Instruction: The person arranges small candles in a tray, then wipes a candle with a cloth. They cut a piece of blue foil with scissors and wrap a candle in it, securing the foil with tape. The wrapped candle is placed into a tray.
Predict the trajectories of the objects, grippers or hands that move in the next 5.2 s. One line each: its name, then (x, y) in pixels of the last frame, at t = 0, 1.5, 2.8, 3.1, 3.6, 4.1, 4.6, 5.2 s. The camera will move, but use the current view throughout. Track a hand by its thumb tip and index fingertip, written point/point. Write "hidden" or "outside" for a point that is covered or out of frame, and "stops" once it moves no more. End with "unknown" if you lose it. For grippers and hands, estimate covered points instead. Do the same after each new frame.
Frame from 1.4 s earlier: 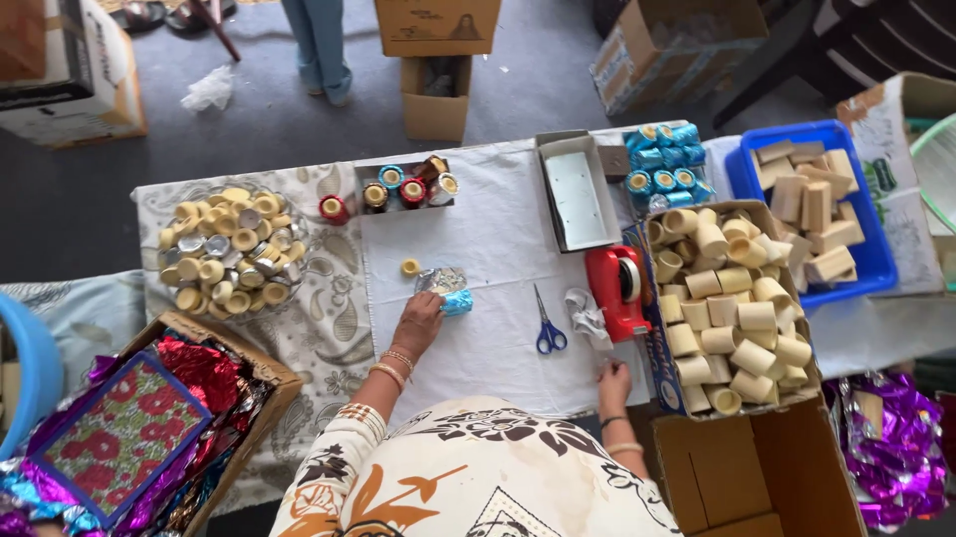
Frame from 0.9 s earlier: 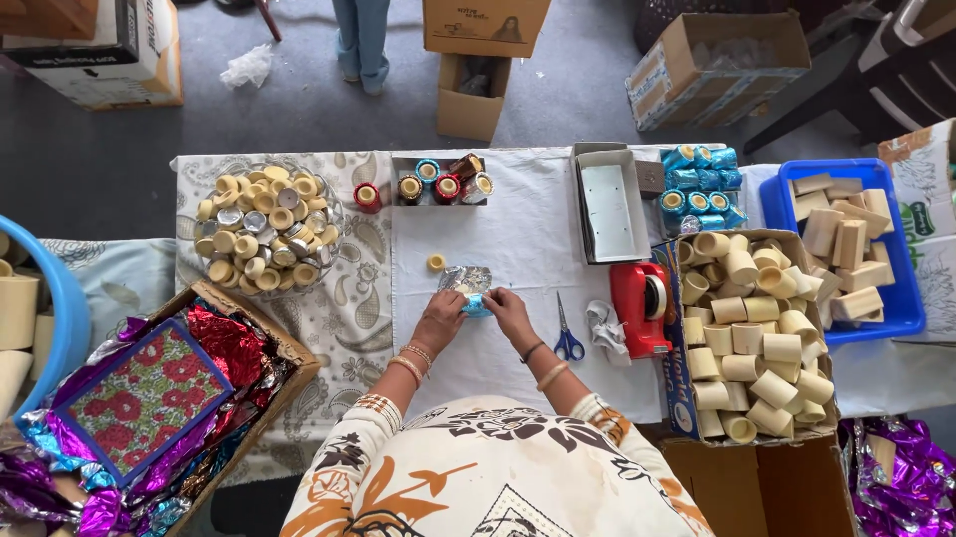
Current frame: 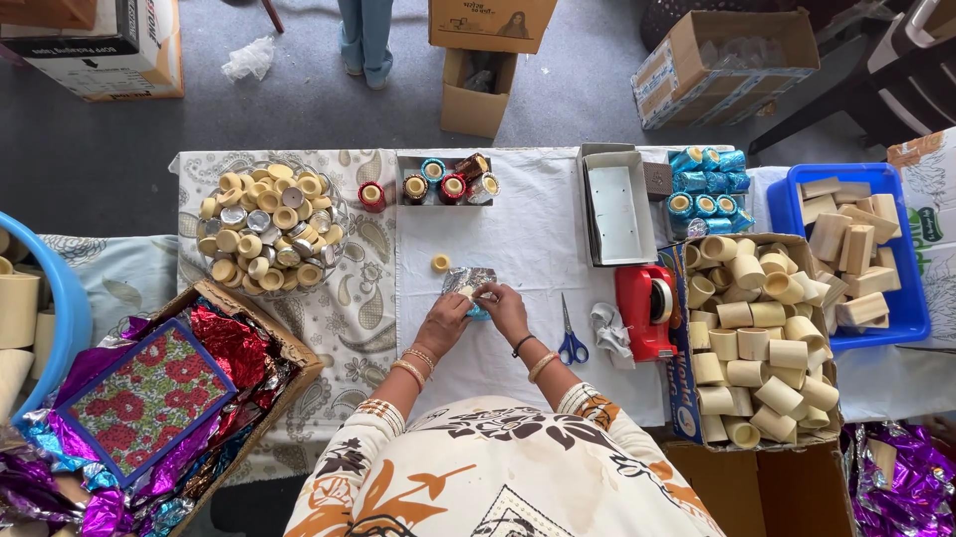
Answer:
left hand: (471, 320)/(472, 308) (467, 311)/(470, 302) (445, 297)/(453, 286) (439, 298)/(443, 297) (464, 323)/(473, 307) (461, 318)/(472, 307) (460, 318)/(471, 312) (461, 313)/(471, 302)
right hand: (478, 300)/(477, 293) (484, 308)/(479, 304) (486, 317)/(473, 310) (488, 318)/(474, 311) (493, 321)/(476, 312) (499, 334)/(480, 312) (509, 298)/(507, 305) (583, 306)/(586, 306)

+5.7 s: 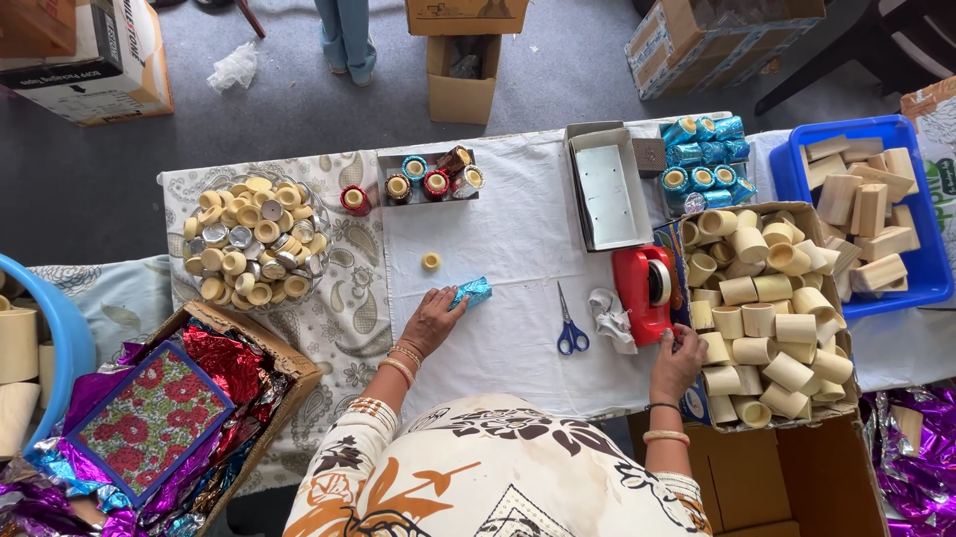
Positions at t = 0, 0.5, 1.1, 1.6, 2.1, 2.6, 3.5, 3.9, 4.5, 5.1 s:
candle wrapped in blue foil: (472, 292) (471, 293) (467, 296) (466, 282) (465, 285) (468, 286) (462, 275) (472, 279) stops
left hand: (450, 309)/(465, 296) (450, 311)/(464, 292) (462, 301)/(455, 286) (465, 296)/(459, 270) (464, 295)/(464, 268) (464, 289)/(464, 273) (459, 285)/(452, 261) (463, 292)/(465, 272) stops
right hand: (667, 330)/(677, 327) (654, 320)/(656, 321) (475, 305)/(476, 304) (469, 295)/(479, 271) (468, 301)/(475, 277) (471, 293)/(476, 277) (466, 286)/(469, 268) (469, 284)/(468, 263) (469, 280)/(468, 277) (486, 287)/(477, 275)

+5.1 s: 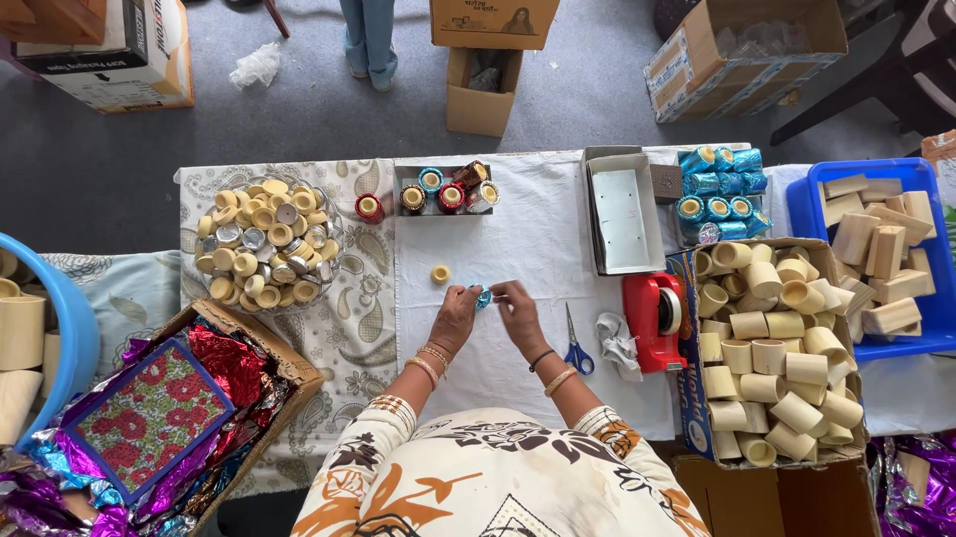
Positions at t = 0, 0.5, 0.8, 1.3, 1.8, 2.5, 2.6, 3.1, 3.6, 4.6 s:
right hand: (498, 300)/(490, 288) (482, 303)/(479, 284) (483, 296)/(481, 282) (486, 296)/(479, 290) (476, 300)/(479, 293) (479, 298)/(477, 292) (483, 293)/(479, 289) (483, 303)/(483, 284) (484, 298)/(477, 290) (489, 297)/(487, 287)

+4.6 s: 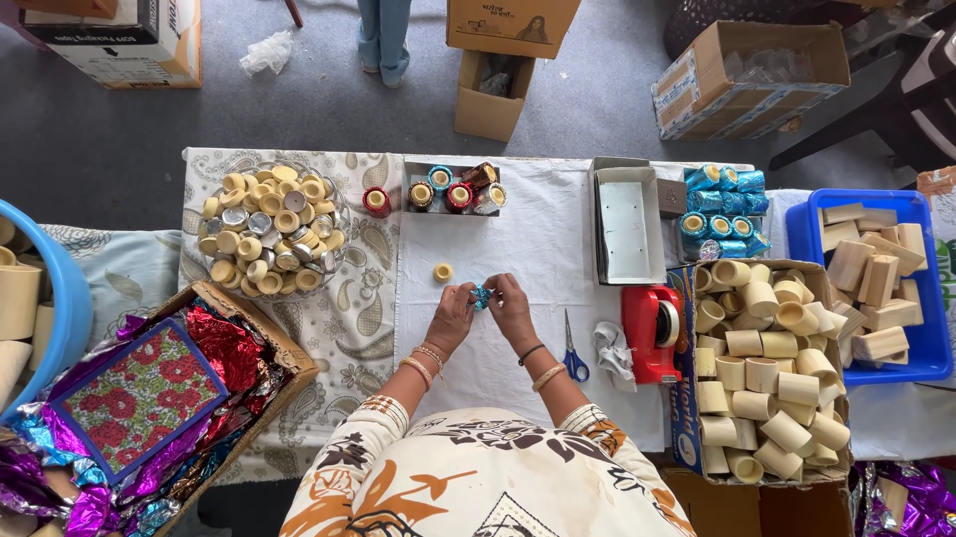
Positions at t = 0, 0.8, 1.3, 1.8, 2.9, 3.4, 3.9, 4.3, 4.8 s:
left hand: (473, 306)/(475, 286) (472, 306)/(475, 290) (472, 306)/(473, 289) (473, 305)/(475, 289) (474, 305)/(474, 288) (471, 307)/(483, 291) (470, 306)/(479, 286) (450, 302)/(469, 285) (450, 301)/(473, 282)
right hand: (490, 294)/(488, 285) (483, 294)/(480, 289) (482, 293)/(483, 288) (492, 304)/(480, 290) (488, 308)/(479, 291) (489, 320)/(482, 297) (597, 329)/(600, 316) (671, 362)/(674, 354) (656, 351)/(660, 353)

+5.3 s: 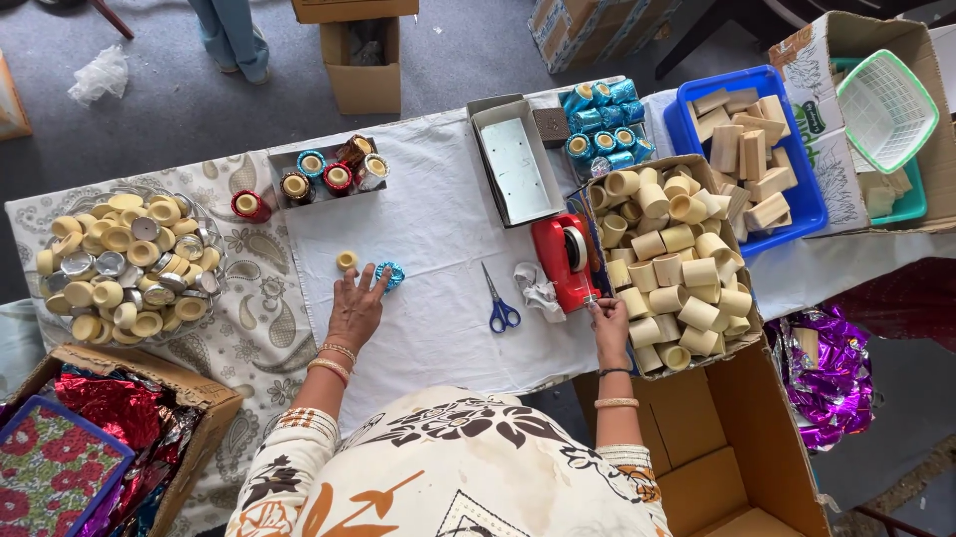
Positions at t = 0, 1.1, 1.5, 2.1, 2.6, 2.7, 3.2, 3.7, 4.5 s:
candle wrapped in blue foil: (388, 276) (396, 282) (397, 284) (397, 285) (402, 284) (401, 283) (396, 284) (408, 276) (394, 276)
strip of clear tape: (589, 300) (420, 286) (403, 280) hidden hidden hidden hidden hidden hidden
left hand: (369, 297)/(387, 270) (385, 312)/(397, 276) (385, 312)/(393, 279) (386, 309)/(388, 290) (393, 300)/(391, 277) (394, 302)/(393, 277) (406, 296)/(395, 261) (404, 290)/(391, 263) (388, 282)/(390, 264)
right hand: (591, 302)/(598, 301) (426, 282)/(426, 283) (403, 275)/(405, 277) (400, 278)/(410, 271) (403, 281)/(420, 274) (404, 279)/(420, 273) (444, 270)/(433, 282) (412, 290)/(415, 269) (408, 282)/(408, 265)

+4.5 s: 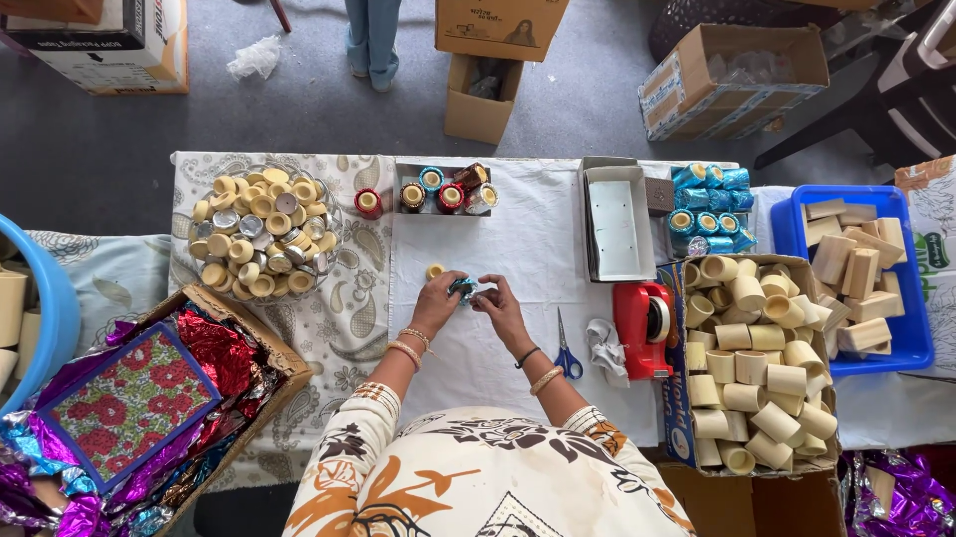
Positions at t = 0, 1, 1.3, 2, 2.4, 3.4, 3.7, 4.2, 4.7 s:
left hand: (459, 292)/(465, 276) (469, 310)/(467, 265) (472, 317)/(471, 269) (473, 306)/(469, 266) (471, 304)/(471, 271) (459, 312)/(459, 306) (465, 311)/(466, 305) (451, 297)/(461, 294) (450, 296)/(458, 295)
right hand: (478, 297)/(481, 281) (469, 311)/(474, 292) (471, 309)/(470, 300) (471, 292)/(472, 287) (475, 299)/(472, 294) (470, 298)/(470, 296) (473, 296)/(471, 288) (486, 292)/(484, 281) (470, 298)/(471, 288)

